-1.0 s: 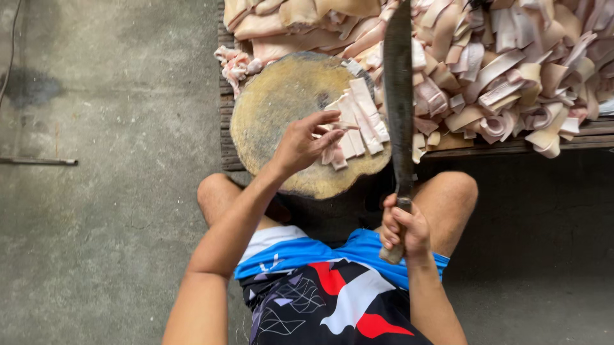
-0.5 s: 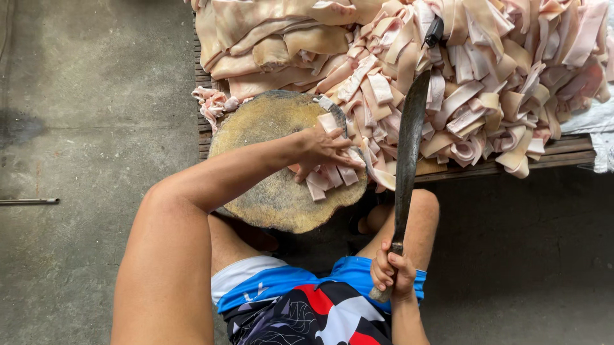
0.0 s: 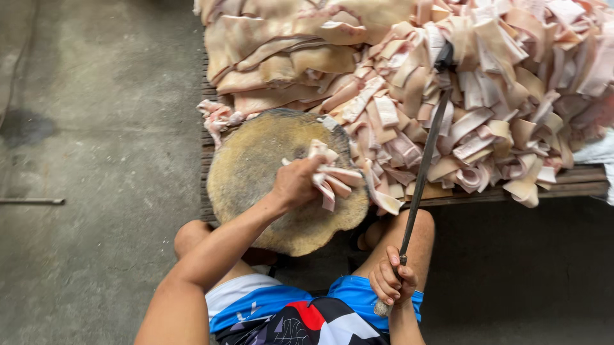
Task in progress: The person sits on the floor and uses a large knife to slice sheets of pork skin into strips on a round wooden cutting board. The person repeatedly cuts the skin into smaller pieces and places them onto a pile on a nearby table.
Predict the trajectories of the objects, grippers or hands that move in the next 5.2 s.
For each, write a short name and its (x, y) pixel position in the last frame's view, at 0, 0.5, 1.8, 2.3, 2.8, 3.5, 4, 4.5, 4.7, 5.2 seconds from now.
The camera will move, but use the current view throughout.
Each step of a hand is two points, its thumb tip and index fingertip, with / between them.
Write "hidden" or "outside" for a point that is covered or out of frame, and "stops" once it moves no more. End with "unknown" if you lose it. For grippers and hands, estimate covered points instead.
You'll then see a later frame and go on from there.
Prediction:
large knife: (422, 182) (461, 186) (351, 184) (341, 93) (338, 86) (371, 136) (396, 137) (391, 133) (396, 149) (361, 153)
bunch of pork skin strips: (326, 175) (455, 13) hidden hidden hidden hidden hidden hidden hidden hidden
wide pinkish-tan pork skin sheet: hidden hidden outside outside outside outside (189, 84) stops
left hand: (319, 175)/(323, 160) (453, 45)/(443, 15) (236, 61)/(229, 52) (243, 23)/outside (272, 48)/outside (272, 73)/(276, 36) (304, 94)/(306, 46) (320, 19)/outside (274, 26)/(262, 10) unknown
right hand: (403, 267)/(396, 263) (414, 263)/(411, 258) (362, 245)/(360, 243) (342, 149)/(340, 150) (337, 129)/(337, 131) (368, 183)/(366, 182) (389, 194)/(386, 192) (382, 198)/(380, 196) (388, 219)/(387, 215) (362, 224)/(358, 221)

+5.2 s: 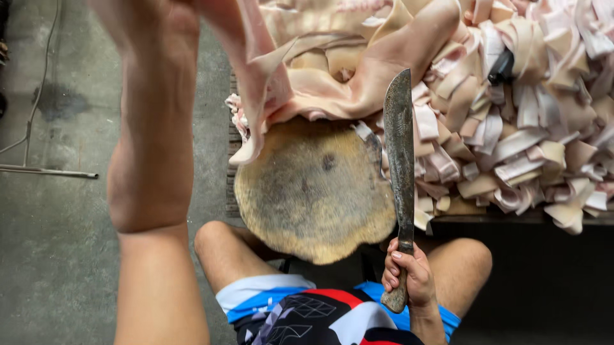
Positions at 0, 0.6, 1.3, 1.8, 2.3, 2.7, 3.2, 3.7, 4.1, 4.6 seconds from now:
large knife: (402, 182) (507, 178) (329, 188) (367, 207) (327, 170) (329, 180) (309, 186) (314, 197) (296, 188) (454, 218)
long pale pork skin sheet: (306, 22) (280, 128) (304, 199) (303, 199) (299, 189) (300, 195) (301, 206) (301, 202) stops
right hand: (397, 254)/(393, 249) (453, 266)/(449, 259) (346, 260)/(356, 230) (365, 263)/(370, 247) (344, 236)/(349, 210) (350, 258)/(353, 230) (335, 265)/(336, 236) (336, 258)/(337, 234) (323, 261)/(322, 243) (372, 302)/(357, 287)

